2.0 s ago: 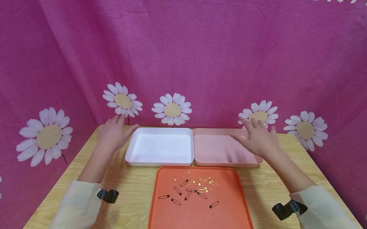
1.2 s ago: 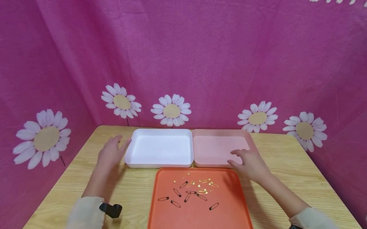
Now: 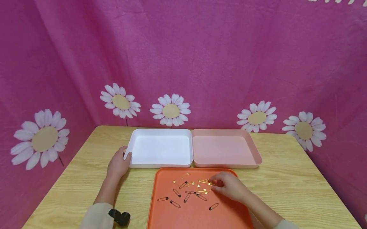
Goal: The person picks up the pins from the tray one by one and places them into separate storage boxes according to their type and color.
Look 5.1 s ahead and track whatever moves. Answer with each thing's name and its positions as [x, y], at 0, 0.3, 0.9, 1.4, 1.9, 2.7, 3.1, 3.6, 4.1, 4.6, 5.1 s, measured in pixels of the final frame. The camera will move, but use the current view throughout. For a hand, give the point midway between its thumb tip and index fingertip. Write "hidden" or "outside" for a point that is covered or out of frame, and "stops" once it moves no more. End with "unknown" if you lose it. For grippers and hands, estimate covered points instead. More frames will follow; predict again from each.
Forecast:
gold safety pin: hidden hidden [211, 185] [207, 178] [199, 166] [181, 153] [173, 151] [168, 151] [165, 155] [167, 158] [168, 158]
right hand: [211, 182] [212, 183] [214, 184] [212, 177] [204, 167] [187, 154] [180, 151] [175, 152] [171, 154] [172, 156] [175, 152]

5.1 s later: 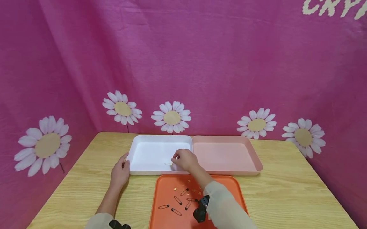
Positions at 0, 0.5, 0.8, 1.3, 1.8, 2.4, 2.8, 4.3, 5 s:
gold safety pin: hidden [214, 194] [214, 194] [214, 194] [214, 194] [214, 194] [214, 194] [188, 166] [173, 162]
right hand: [176, 158] [183, 159] [189, 162] [200, 170] [216, 183] [219, 193] [218, 191] [194, 166] [179, 161]

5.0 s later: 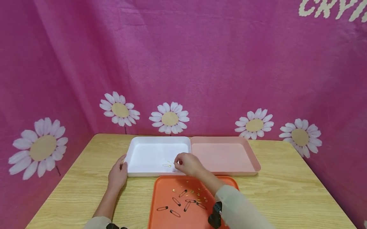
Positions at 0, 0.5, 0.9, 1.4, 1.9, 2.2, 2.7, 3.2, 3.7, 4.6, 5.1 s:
right hand: [178, 162] [174, 162] [174, 162] [175, 163] [175, 161] [179, 161] [189, 163] [198, 170] [208, 180] [211, 186] [211, 187]

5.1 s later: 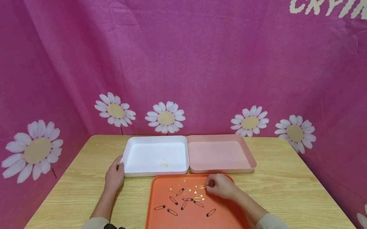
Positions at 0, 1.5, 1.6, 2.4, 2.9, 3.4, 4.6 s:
gold safety pin: [200, 186] [192, 169] [190, 168] [178, 160] [172, 158] [169, 158] [165, 162]
right hand: [208, 185] [197, 168] [196, 167] [185, 159] [179, 158] [176, 158] [173, 160]

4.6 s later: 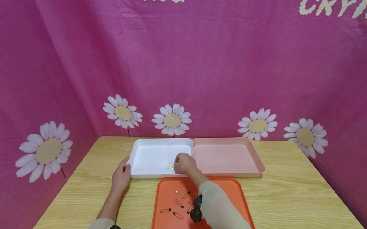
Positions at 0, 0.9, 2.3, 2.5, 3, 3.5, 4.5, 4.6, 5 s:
gold safety pin: [206, 191] [206, 191] [206, 191] [206, 191] [206, 191] [205, 189] [202, 175] [201, 173] [198, 167]
right hand: [179, 162] [178, 158] [200, 174] [206, 178] [212, 189] [211, 188] [209, 175] [208, 174] [203, 168]

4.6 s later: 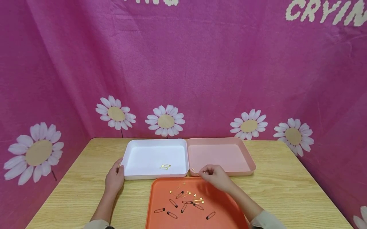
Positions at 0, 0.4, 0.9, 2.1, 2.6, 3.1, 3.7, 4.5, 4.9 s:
gold safety pin: [194, 172] [192, 166] [187, 163] [172, 158] [165, 160] [166, 161] [166, 163] stops
right hand: [201, 173] [197, 167] [192, 163] [177, 159] [172, 161] [173, 162] [173, 162] [174, 156] [176, 157]

